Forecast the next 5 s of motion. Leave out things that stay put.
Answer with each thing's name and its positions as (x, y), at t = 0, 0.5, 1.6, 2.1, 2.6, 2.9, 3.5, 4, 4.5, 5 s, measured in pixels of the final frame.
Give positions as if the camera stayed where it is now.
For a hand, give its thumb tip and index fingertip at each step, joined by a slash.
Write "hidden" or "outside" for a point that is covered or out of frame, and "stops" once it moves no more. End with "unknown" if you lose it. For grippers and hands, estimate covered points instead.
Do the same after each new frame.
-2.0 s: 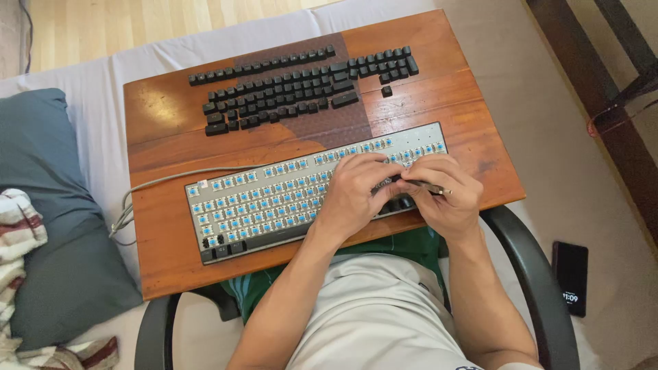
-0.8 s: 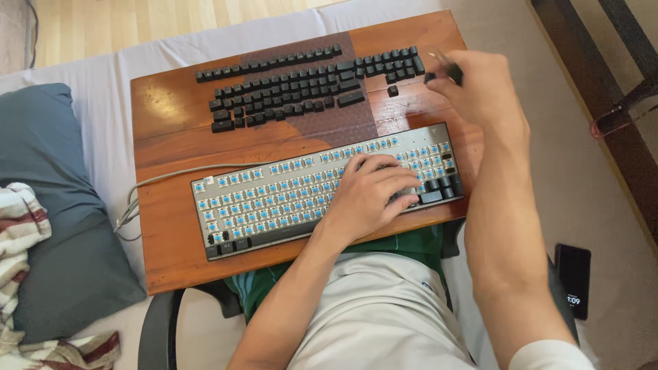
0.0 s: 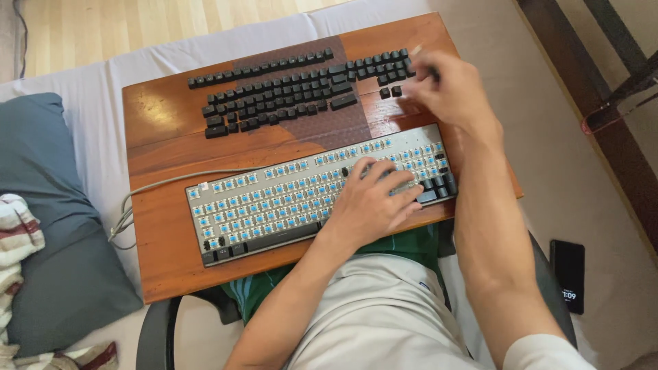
thin metal prying tool: (428, 70) (466, 148) (439, 178) (436, 177) (457, 179) (434, 179) (429, 180) (447, 187) (423, 182) (432, 72)
small black keycap: (427, 184) hidden hidden hidden hidden (404, 188) (397, 186) (397, 180) (399, 173) (417, 78)
left hand: (420, 202)/(417, 190) (425, 203)/(427, 182) (423, 204)/(415, 184) (422, 206)/(417, 169) (423, 207)/(417, 171) (427, 202)/(412, 173) (414, 195)/(407, 179) (400, 190)/(404, 170) (391, 185)/(393, 156) (399, 188)/(397, 162)
right hand: (413, 88)/(414, 74) (445, 156)/(447, 145) (418, 184)/(426, 178) (424, 177)/(426, 178) (427, 179)/(430, 181) (414, 176)/(416, 181) (409, 177)/(411, 178) (436, 174)/(430, 187) (409, 172)/(400, 165) (426, 82)/(421, 78)

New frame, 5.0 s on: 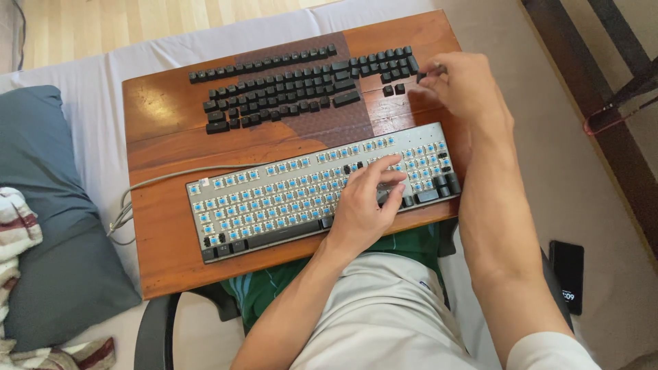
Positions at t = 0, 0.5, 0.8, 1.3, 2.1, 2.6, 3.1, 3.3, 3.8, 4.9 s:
thin metal prying tool: (436, 71) (430, 77) (479, 131) (471, 178) (467, 179) (468, 179) (473, 175) (486, 169) (485, 158) (452, 73)
small black keycap: (421, 77) (412, 86) stops
tall black keycap: (453, 183) (453, 183) (453, 183) (453, 183) hidden hidden hidden (452, 169) (450, 153) (422, 87)
left hand: (402, 187)/(401, 161) (404, 189)/(404, 165) (412, 196)/(418, 182) (437, 180)/(460, 177) (446, 180)/(453, 180) (445, 176)/(455, 182) (455, 172)/(457, 174) (446, 178)/(464, 181) (444, 139)/(455, 142) (435, 199)/(431, 177)
right hand: (430, 81)/(424, 77) (417, 88)/(415, 78) (454, 135)/(460, 139) (447, 195)/(471, 203) (432, 182)/(458, 194) (436, 186)/(456, 195) (441, 184)/(480, 199) (447, 179)/(479, 198) (451, 160)/(454, 148) (417, 92)/(429, 94)

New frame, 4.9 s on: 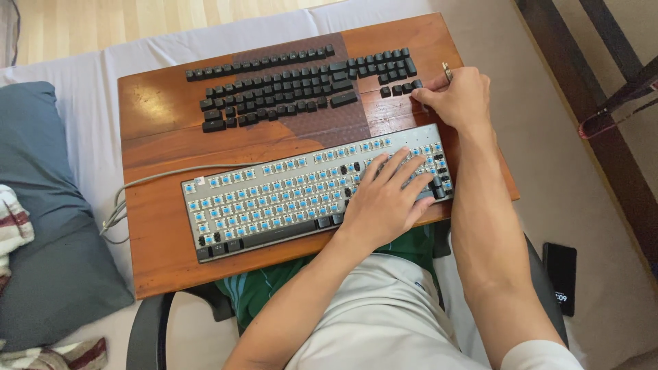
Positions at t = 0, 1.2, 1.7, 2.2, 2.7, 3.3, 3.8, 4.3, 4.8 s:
thin metal prying tool: (448, 74) (466, 164) (439, 177) (496, 179) (436, 177) (452, 168) (449, 173) (404, 82) (382, 78)
small black keycap: (435, 182) (435, 182) (423, 184) (411, 185) (399, 187) (410, 171) (403, 163) stops
left hand: (431, 199)/(427, 176) (429, 199)/(425, 171) (431, 198)/(424, 168) (429, 199)/(425, 169) (423, 191)/(414, 169) (412, 182)/(417, 159) (397, 170)/(402, 156) stops
right hand: (413, 92)/(426, 95) (453, 169)/(451, 166) (426, 173)/(432, 171) (464, 178)/(456, 174) (411, 176)/(420, 174) (423, 154)/(433, 158) (407, 165)/(406, 155) (404, 89)/(402, 86) (384, 93)/(391, 91)

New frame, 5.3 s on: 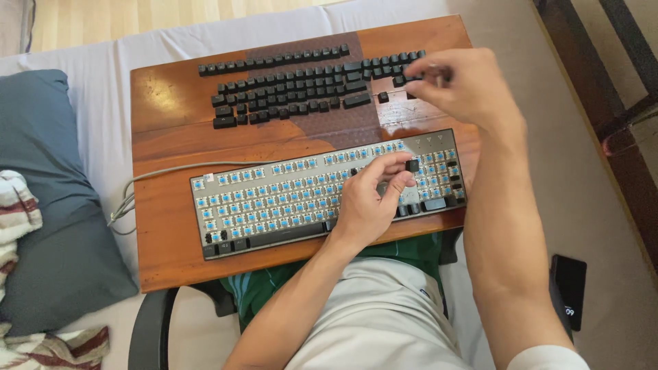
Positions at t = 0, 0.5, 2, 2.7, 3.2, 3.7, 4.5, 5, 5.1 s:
thin metal prying tool: (436, 73) (419, 94) (436, 83) (504, 79) (493, 176) (470, 200) (464, 205) (504, 209) (468, 195)
small black keycap: (412, 165) (416, 168) (423, 90) stops
small black keycap: (450, 200) (450, 200) (450, 200) (450, 200) (450, 200) hidden hidden (432, 205) (429, 205)
left hand: (406, 175)/(410, 158) (409, 177)/(413, 162) (402, 170)/(398, 159) (430, 192)/(426, 187) (439, 217)/(438, 188) (435, 217)/(438, 187) (433, 219)/(446, 189) (436, 220)/(444, 187) (453, 223)/(441, 180)
right hand: (408, 86)/(409, 78) (428, 95)/(417, 93) (431, 95)/(427, 93) (496, 89)/(494, 80) (491, 181)/(485, 169) (446, 202)/(455, 195) (452, 203)/(455, 203) (475, 194)/(476, 192) (454, 188)/(451, 187)

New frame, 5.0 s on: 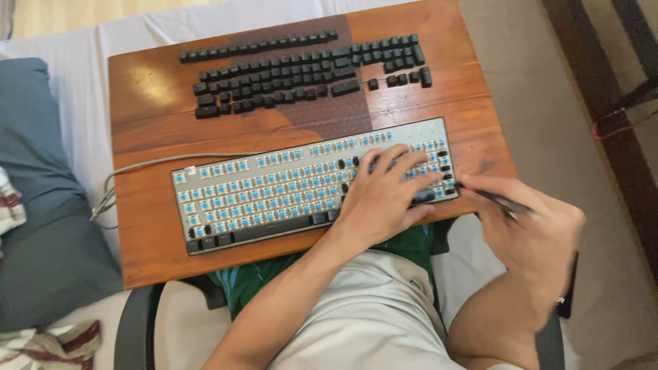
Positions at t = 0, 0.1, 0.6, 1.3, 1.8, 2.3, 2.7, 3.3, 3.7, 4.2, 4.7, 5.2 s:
thin metal prying tool: (498, 199) (462, 184) (458, 183) (448, 183) (456, 87) (438, 80) (481, 76) (440, 197) (451, 190) (455, 181) (462, 177) (462, 182)
small black keycap: (424, 195) (421, 196) (415, 178) (407, 168) (432, 90) (421, 90) stops
wide black keycap: (426, 196) (426, 196) (426, 196) (426, 196) (426, 196) (426, 196) (426, 196) (426, 196) (426, 196) (427, 195) (425, 178) (406, 93)
left hand: (429, 210)/(437, 177) (446, 214)/(434, 169) (428, 186)/(420, 168) (407, 177)/(408, 157) (402, 174)/(403, 141) (404, 176)/(407, 148) (419, 186)/(420, 179) (422, 198)/(412, 193) (423, 198)/(409, 194) (427, 197)/(412, 192) (424, 185)/(412, 169) (393, 97)/(389, 94)
right hand: (468, 184)/(469, 181) (447, 177)/(444, 176) (425, 173)/(425, 176) (413, 177)/(411, 159) (434, 99)/(438, 90) (420, 96)/(418, 86) (467, 81)/(471, 55) (435, 204)/(434, 187) (433, 194)/(436, 192) (433, 182)/(439, 194) (442, 173)/(442, 182) (431, 180)/(433, 177)

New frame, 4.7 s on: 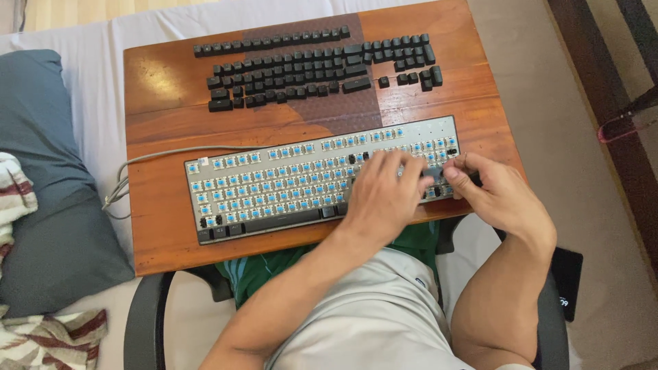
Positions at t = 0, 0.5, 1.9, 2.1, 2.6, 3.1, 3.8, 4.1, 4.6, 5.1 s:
thin metal prying tool: (469, 175) (469, 180) (439, 199) (434, 199) (429, 201) (463, 219) (439, 193) (434, 187) (426, 171) (423, 188)
wide black keycap: (433, 175) (415, 92) (410, 89) stops
small black keycap: (411, 198) (411, 198) (411, 198) (411, 198) (411, 198) (404, 193) (395, 186) (394, 179) (389, 179) (389, 173)
left hand: (431, 182)/(420, 166) (401, 96)/(397, 93) (398, 208)/(402, 182) (403, 208)/(405, 184) (407, 203)/(404, 188) (411, 207)/(406, 189) (405, 196)/(400, 178) (399, 188)/(398, 170) (394, 185)/(397, 166) (380, 179)/(387, 160)
right hand: (449, 170)/(448, 179) (438, 178)/(439, 175) (415, 206)/(420, 197) (411, 202)/(418, 195) (420, 198)/(415, 195) (427, 203)/(428, 202) (407, 186)/(405, 186) (405, 177)/(402, 177) (419, 173)/(416, 192) (393, 171)/(389, 167)

